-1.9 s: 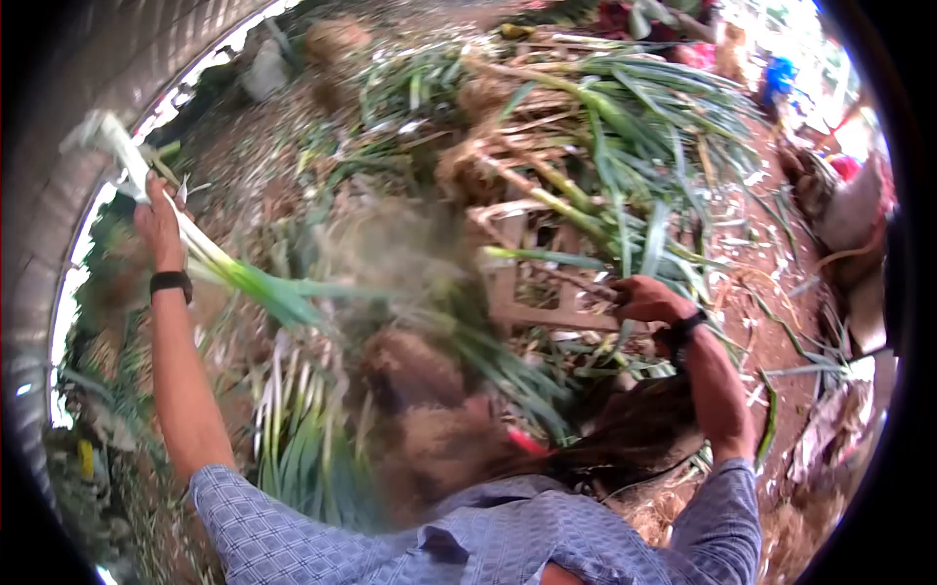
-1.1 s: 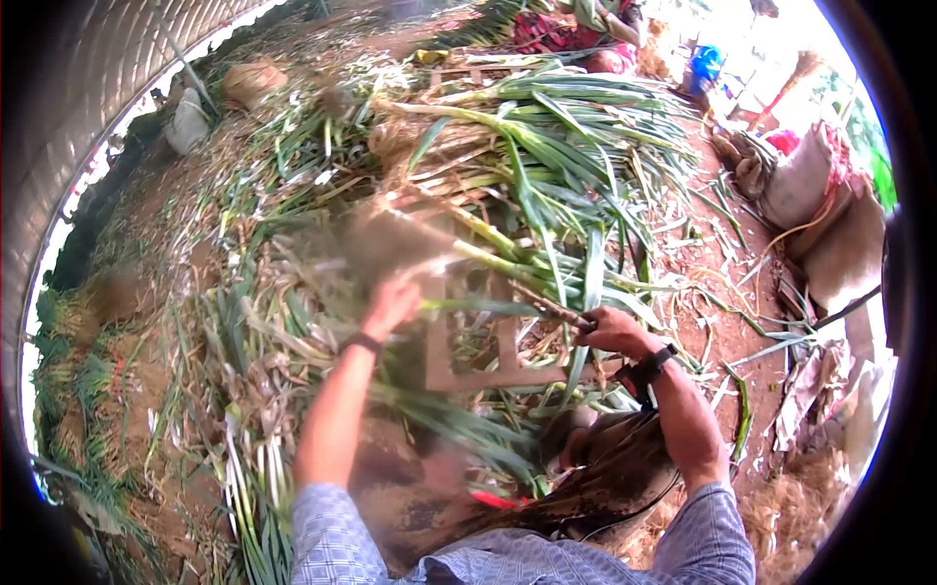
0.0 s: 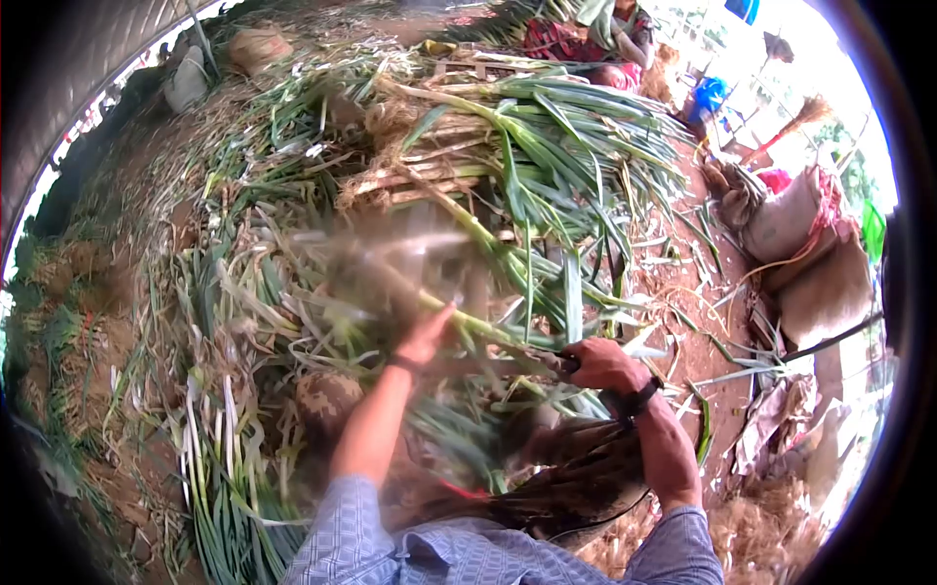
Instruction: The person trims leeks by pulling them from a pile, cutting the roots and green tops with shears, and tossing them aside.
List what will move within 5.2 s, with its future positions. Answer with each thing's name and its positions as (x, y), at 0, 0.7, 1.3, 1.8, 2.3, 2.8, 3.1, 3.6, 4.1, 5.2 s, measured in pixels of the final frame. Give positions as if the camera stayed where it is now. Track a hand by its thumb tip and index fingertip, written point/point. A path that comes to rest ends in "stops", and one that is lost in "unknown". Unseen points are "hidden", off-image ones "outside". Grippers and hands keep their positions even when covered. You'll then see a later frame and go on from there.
long-bladed trimming tool: (534, 355) (523, 341) (500, 329) (499, 317) (481, 311) (466, 308) (466, 313) (461, 325) (459, 321) (553, 282)
leek: (468, 322) (463, 326) (461, 325) (476, 329) (481, 335) (475, 338) (477, 342) (477, 347) (473, 347) (470, 258)
left hand: (453, 305)/(457, 310) (440, 308)/(446, 310) (439, 314)/(436, 312) (467, 318)/(473, 323) (471, 328)/(478, 333) (473, 329)/(480, 336) (474, 329)/(481, 337) (475, 330)/(479, 334) (475, 334)/(480, 340) (479, 215)/(474, 221)
right hand: (566, 373)/(563, 357) (543, 361)/(547, 350) (518, 350)/(521, 335) (522, 335)/(515, 319) (497, 331)/(497, 320) (485, 331)/(486, 320) (483, 331)/(485, 318) (491, 347)/(496, 335) (482, 340)/(489, 329) (567, 314)/(573, 306)

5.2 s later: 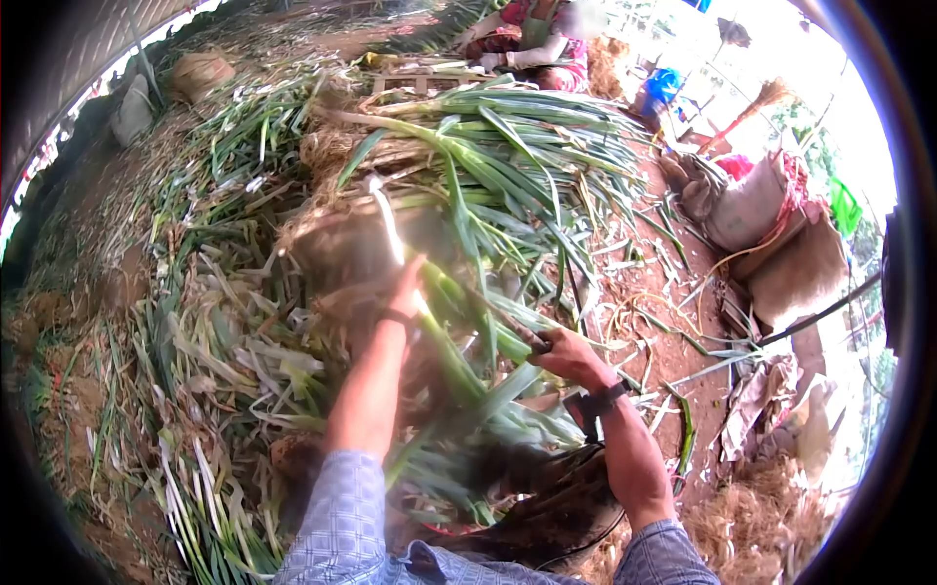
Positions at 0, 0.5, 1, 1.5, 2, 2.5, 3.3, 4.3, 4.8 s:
long-bladed trimming tool: (512, 325) (495, 400) (462, 395) (463, 411) (475, 447) (499, 465) (461, 415) (440, 370) (419, 333)
leek: (420, 304) (385, 384) (384, 388) (365, 390) (374, 395) (378, 402) (393, 413) (389, 390) (386, 388)
leek: (447, 287) (405, 376) (394, 393) (388, 394) (396, 402) (397, 413) (425, 415) (420, 400) (415, 389)
left hand: (425, 256)/(421, 263) (391, 350)/(391, 349) (397, 371)/(396, 368) (365, 365)/(364, 365) (384, 366)/(382, 366) (392, 368)/(388, 367) (406, 393)/(410, 393) (396, 359)/(394, 360) (400, 363)/(396, 361)
right hand: (531, 360)/(536, 347) (526, 426)/(525, 407) (493, 420)/(491, 406) (487, 439)/(496, 420) (512, 461)/(511, 447) (543, 476)/(541, 466) (495, 432)/(500, 428) (466, 394)/(471, 388) (430, 354)/(441, 352)

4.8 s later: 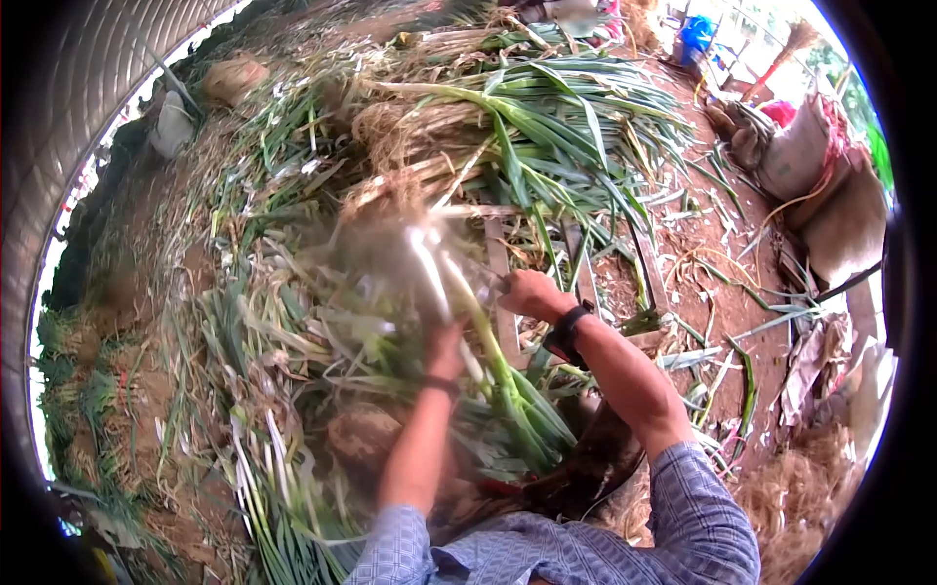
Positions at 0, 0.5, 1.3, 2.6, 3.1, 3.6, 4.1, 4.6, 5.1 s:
long-bladed trimming tool: (486, 279) (529, 318) (528, 335) (519, 306) (537, 310) (538, 324) (529, 334) (508, 381) (468, 377)
leek: (457, 339) (463, 341) (470, 345) (466, 349) (470, 366) (464, 373) (458, 392) (440, 419) (417, 398)
leek: (485, 331) (488, 327) (490, 343) (489, 351) (491, 360) (486, 377) (480, 394) (461, 421) (431, 394)
left hand: (469, 313)/(465, 312) (464, 310)/(470, 311) (478, 323)/(476, 317) (470, 299)/(476, 296) (475, 320)/(482, 323) (470, 343)/(486, 343) (462, 373)/(477, 366) (430, 369)/(446, 371) (401, 351)/(408, 355)
right hand: (497, 299)/(508, 298) (552, 342)/(556, 332) (563, 363)/(565, 357) (546, 328)/(546, 324) (559, 343)/(567, 338) (565, 348)/(569, 342) (553, 360)/(556, 346) (544, 396)/(543, 382) (499, 390)/(516, 378)

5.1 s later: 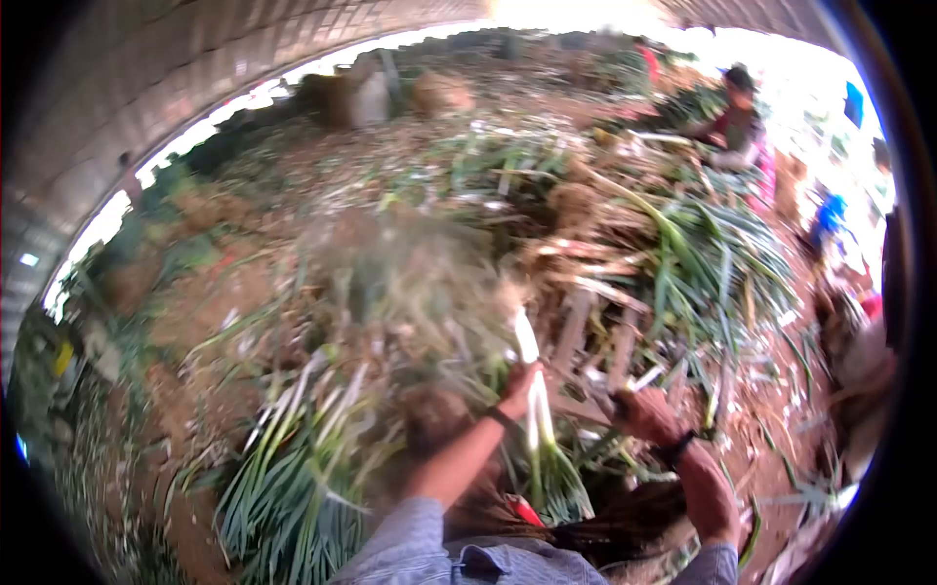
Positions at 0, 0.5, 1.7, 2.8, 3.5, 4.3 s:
long-bladed trimming tool: (590, 392) (609, 415) (598, 384) (622, 378) (618, 356) (605, 366)
leek: (530, 402) (499, 319) (482, 255) hidden hidden hidden
leek: (543, 404) (515, 318) (490, 252) hidden hidden hidden
handful of leek leaf scraps: hidden hidden hidden (483, 368) (483, 316) (446, 384)
left hand: (541, 361)/(542, 367) (500, 246)/(501, 257) (464, 174)/(459, 184) (453, 386)/(442, 398) (471, 287)/(470, 292) (462, 377)/(449, 388)
right hand: (608, 408)/(619, 408) (622, 431)/(627, 423) (610, 405)/(616, 390) (639, 400)/(642, 397) (627, 373)/(629, 369) (614, 384)/(615, 376)

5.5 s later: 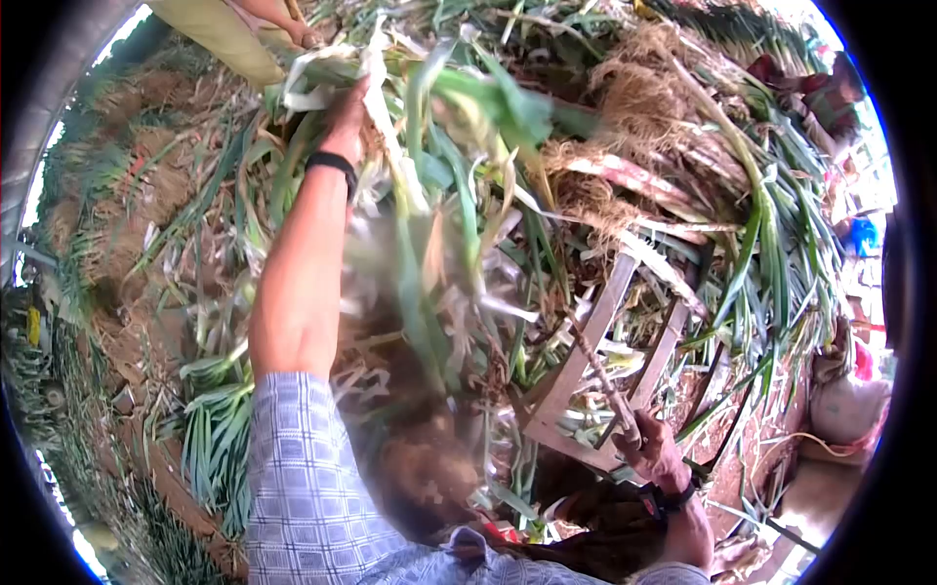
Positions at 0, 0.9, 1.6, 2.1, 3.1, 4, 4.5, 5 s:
long-bladed trimming tool: (608, 388) (622, 426) (680, 386) (713, 396) (709, 406) (719, 413) (721, 409) (734, 419)
handful of leek leaf scraps: (417, 139) (452, 37) (452, 37) hidden hidden hidden hidden hidden
bunch of untrimmed leeks: (717, 183) (717, 183) (717, 183) (705, 217) (703, 234) (705, 258) (705, 294) (709, 315)
left hand: (377, 88)/(388, 99) (486, 341)/(469, 345) (499, 308)/(488, 307) (703, 271)/(709, 206) (707, 238)/(719, 225) (702, 280)/(708, 264) (688, 331)/(700, 316) (650, 369)/(672, 354)
right hand: (621, 439)/(627, 431) (635, 467)/(640, 446) (670, 430)/(673, 432) (702, 440)/(703, 427) (708, 451)/(712, 448) (719, 456)/(721, 447) (721, 458)/(725, 444) (723, 463)/(724, 456)

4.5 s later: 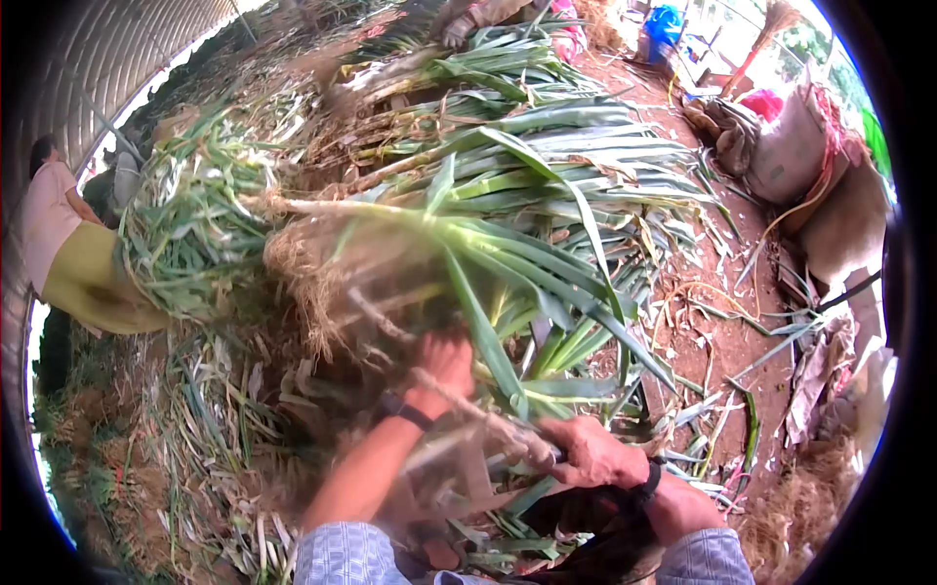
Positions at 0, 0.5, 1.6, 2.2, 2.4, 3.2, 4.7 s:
long-bladed trimming tool: (495, 424) (527, 418) (506, 441) (502, 446) (504, 461) (541, 487) (528, 527)
bunch of untrimmed leeks: (476, 300) (475, 322) (468, 298) (468, 286) (467, 316) (466, 369) (466, 369)
large untrimmed leek: (427, 222) (427, 222) (431, 292) (435, 282) (450, 372) (425, 453) (446, 470)
left hand: (458, 360)/(459, 338) (435, 423)/(442, 398) (445, 318)/(411, 240) (452, 318)/(423, 251) (454, 386)/(433, 327) (449, 500)/(444, 479) (425, 468)/(431, 459)
right hand: (539, 463)/(544, 442) (549, 465)/(559, 450) (545, 482)/(555, 462) (546, 486)/(552, 466) (545, 497)/(552, 476) (590, 507)/(602, 493) (583, 549)/(589, 537)

